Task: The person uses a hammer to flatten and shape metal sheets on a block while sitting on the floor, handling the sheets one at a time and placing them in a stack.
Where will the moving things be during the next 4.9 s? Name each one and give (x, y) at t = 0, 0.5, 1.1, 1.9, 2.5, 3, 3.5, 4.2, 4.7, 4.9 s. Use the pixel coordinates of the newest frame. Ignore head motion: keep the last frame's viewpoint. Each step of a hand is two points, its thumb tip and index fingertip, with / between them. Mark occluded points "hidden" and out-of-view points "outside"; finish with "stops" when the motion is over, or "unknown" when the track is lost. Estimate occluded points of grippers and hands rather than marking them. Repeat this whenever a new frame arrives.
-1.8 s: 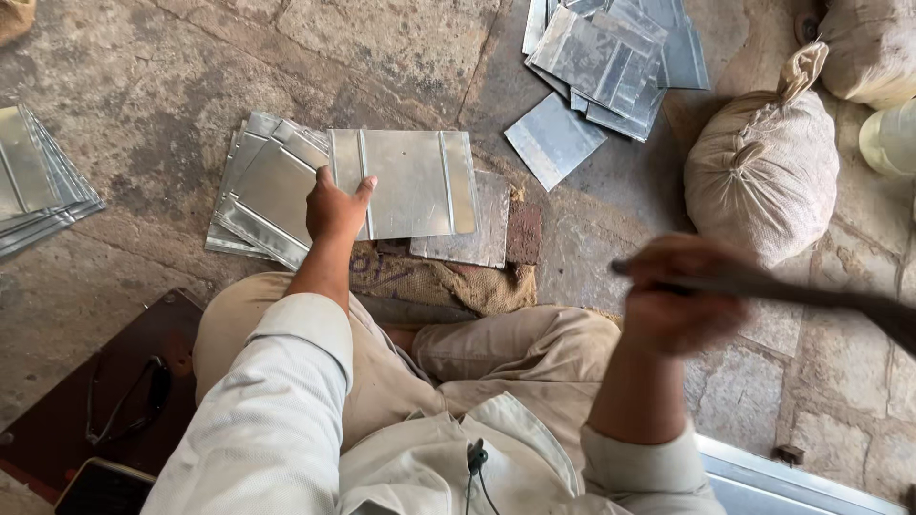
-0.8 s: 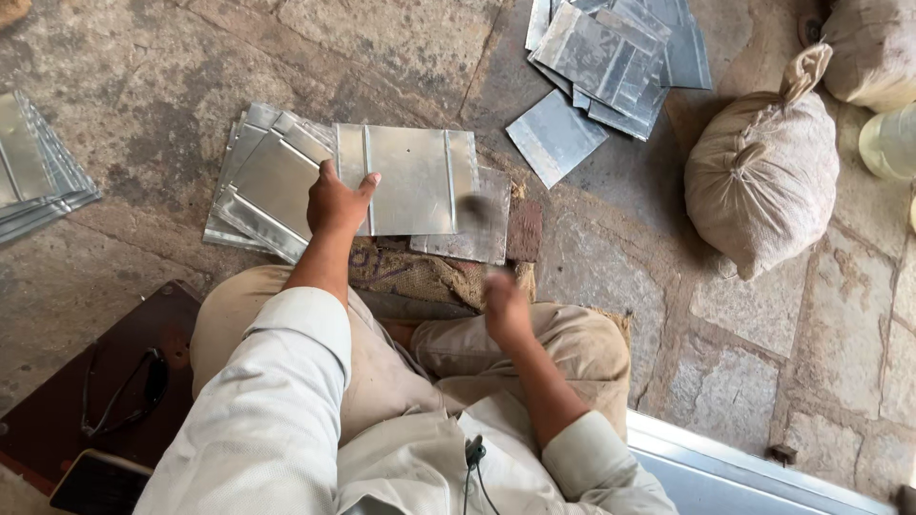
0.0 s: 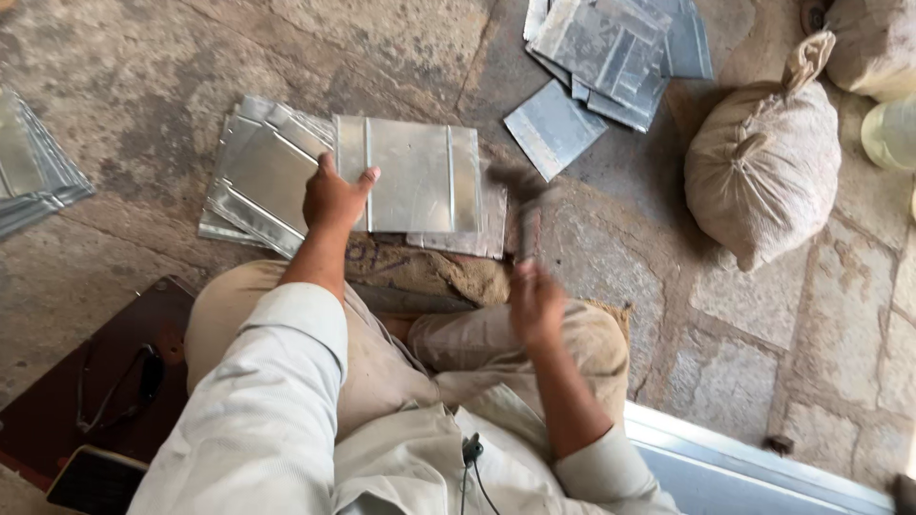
ball-peen hammer: (527, 215) (494, 239) (612, 300) (472, 237) (507, 226) (799, 392) (653, 180) (685, 196) (481, 202) (665, 172)
ridged metal sheet with a small hole: (405, 175) (410, 181) (413, 181) (411, 184) (413, 184) (412, 186) (408, 186) (403, 195) stops
left hand: (379, 175)/(329, 161) (381, 179)/(333, 165) (383, 180)/(337, 168) (382, 179)/(335, 166) (384, 181)/(336, 165) (383, 182)/(336, 165) (378, 186)/(329, 169) (374, 195)/(325, 164) (367, 185)/(318, 160) (373, 188)/(319, 158)
right hand: (526, 265)/(516, 285) (499, 288)/(502, 294) (550, 288)/(543, 281) (508, 271)/(501, 280) (526, 269)/(512, 271) (716, 359)/(662, 308) (624, 251)/(594, 272) (619, 255)/(598, 252) (495, 254)/(492, 274) (615, 245)/(597, 237)

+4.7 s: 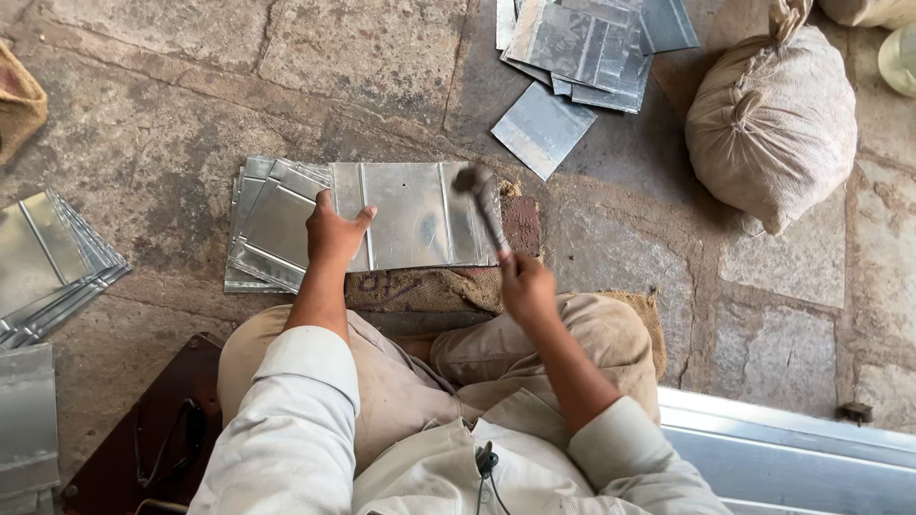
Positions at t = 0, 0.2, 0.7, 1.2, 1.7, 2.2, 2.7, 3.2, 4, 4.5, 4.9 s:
ball-peen hammer: (484, 209) (638, 148) (483, 208) (539, 256) (790, 318) (560, 166) (487, 224) (680, 288) (485, 222) (723, 268) (489, 163)
ridged metal sheet with a small hole: (404, 215) (406, 218) (406, 220) (411, 227) (410, 231) (409, 233) (413, 229) (414, 231) (411, 232) stops
right hand: (505, 257)/(506, 277) (600, 230)/(586, 225) (508, 256)/(507, 274) (523, 265)/(512, 283) (704, 313)/(652, 272) (567, 223)/(545, 253) (496, 270)/(502, 288) (619, 287)/(592, 253) (511, 258)/(507, 268) (623, 273)/(599, 240) (519, 224)/(508, 241)

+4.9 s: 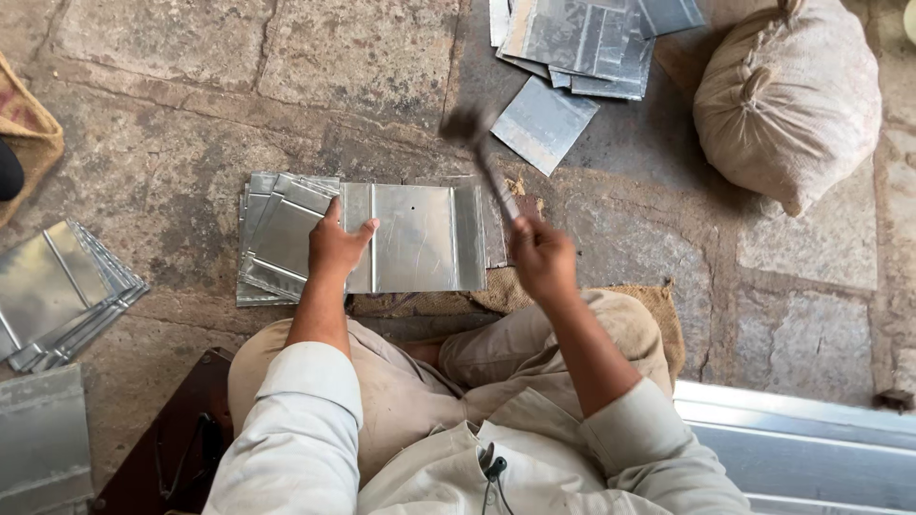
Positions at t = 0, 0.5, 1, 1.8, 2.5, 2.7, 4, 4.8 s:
ball-peen hammer: (484, 162) (472, 215) (615, 184) (476, 220) (603, 134) (565, 183) (518, 197) (518, 202)
ridged metal sheet with a small hole: (412, 237) (414, 239) (413, 237) (414, 234) (403, 230) (403, 228) (402, 223) (400, 220)
left hand: (379, 223)/(333, 198) (379, 225)/(334, 201) (381, 222)/(335, 197) (378, 222)/(336, 199) (350, 207)/(346, 190) (351, 208)/(349, 192) (347, 203)/(345, 189) (344, 200)/(341, 186)
right hand: (518, 221)/(510, 238) (499, 249)/(500, 261) (571, 243)/(554, 222) (499, 259)/(502, 261) (590, 225)/(575, 219) (551, 242)/(543, 237) (529, 251)/(528, 241) (525, 253)/(525, 252)

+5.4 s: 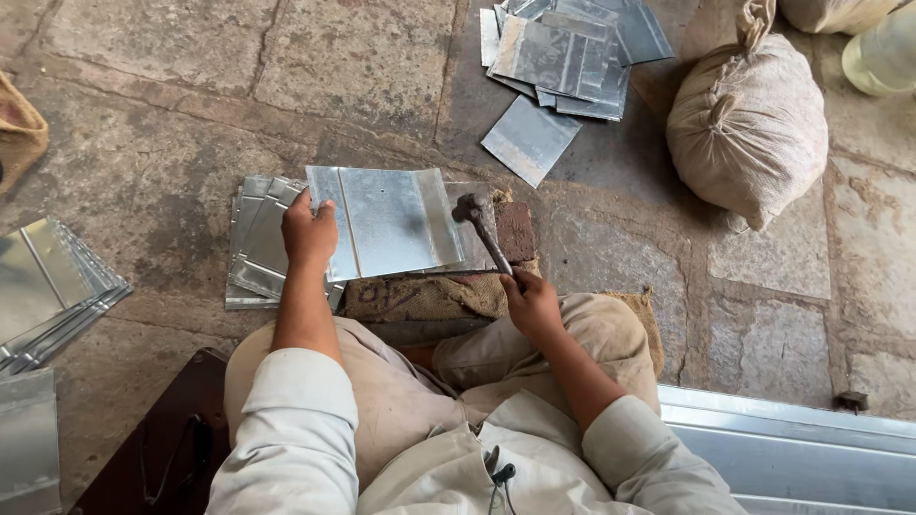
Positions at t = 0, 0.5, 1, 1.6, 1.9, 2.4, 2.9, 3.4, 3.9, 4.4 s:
ball-peen hammer: (484, 233) (521, 260) (531, 266) (526, 269) (531, 263) (653, 204) (505, 250) (635, 295) (817, 293) (657, 185)
ridged metal sheet with a small hole: (384, 222) (385, 217) (433, 235) (430, 235) (431, 235) (409, 210) (408, 208) (412, 209) stops
left hand: (329, 200)/(327, 189) (338, 207)/(318, 197) (373, 262)/(378, 233) (369, 235)/(343, 227) (380, 227)/(370, 238) (383, 214)/(341, 225) (384, 211)/(341, 215) (390, 213)/(341, 210) (392, 211)/(346, 208) (395, 213)/(348, 208)
right hand: (507, 281)/(511, 280) (517, 288)/(520, 298) (516, 288)/(523, 297) (511, 289)/(513, 295) (519, 287)/(522, 294) (587, 256)/(602, 254) (527, 305)/(527, 303) (552, 296)/(548, 290) (658, 304)/(641, 280) (621, 274)/(597, 272)

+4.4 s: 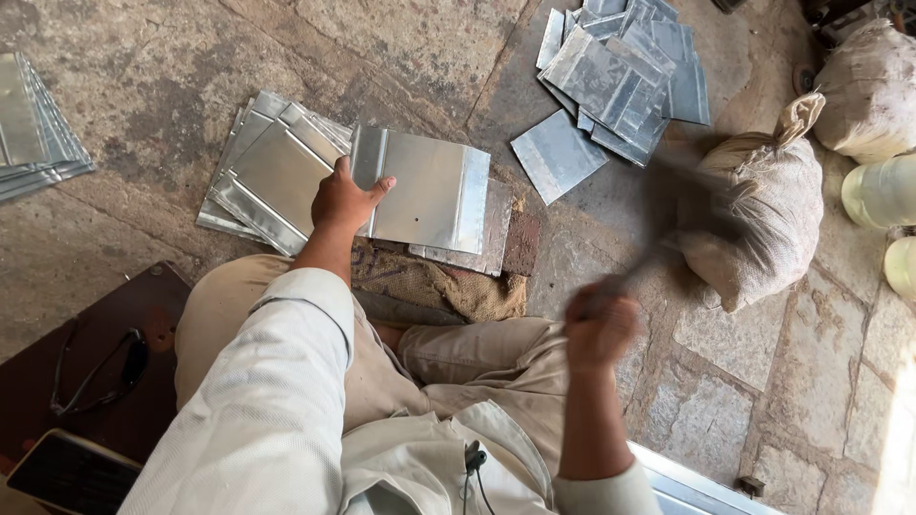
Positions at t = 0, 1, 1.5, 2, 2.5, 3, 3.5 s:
ball-peen hammer: (670, 236) (569, 297) (807, 377) (637, 210) (499, 250) (586, 305) (804, 324)
left hand: (395, 182)/(344, 160) (395, 181)/(351, 153) (396, 181)/(351, 150) (394, 171)/(346, 140) (396, 175)/(347, 143) (395, 179)/(348, 150) (392, 182)/(348, 152)
right hand: (613, 308)/(587, 300) (555, 306)/(540, 284) (716, 352)/(680, 314) (630, 272)/(598, 265) (513, 274)/(505, 285) (547, 303)/(529, 292) (699, 330)/(674, 296)

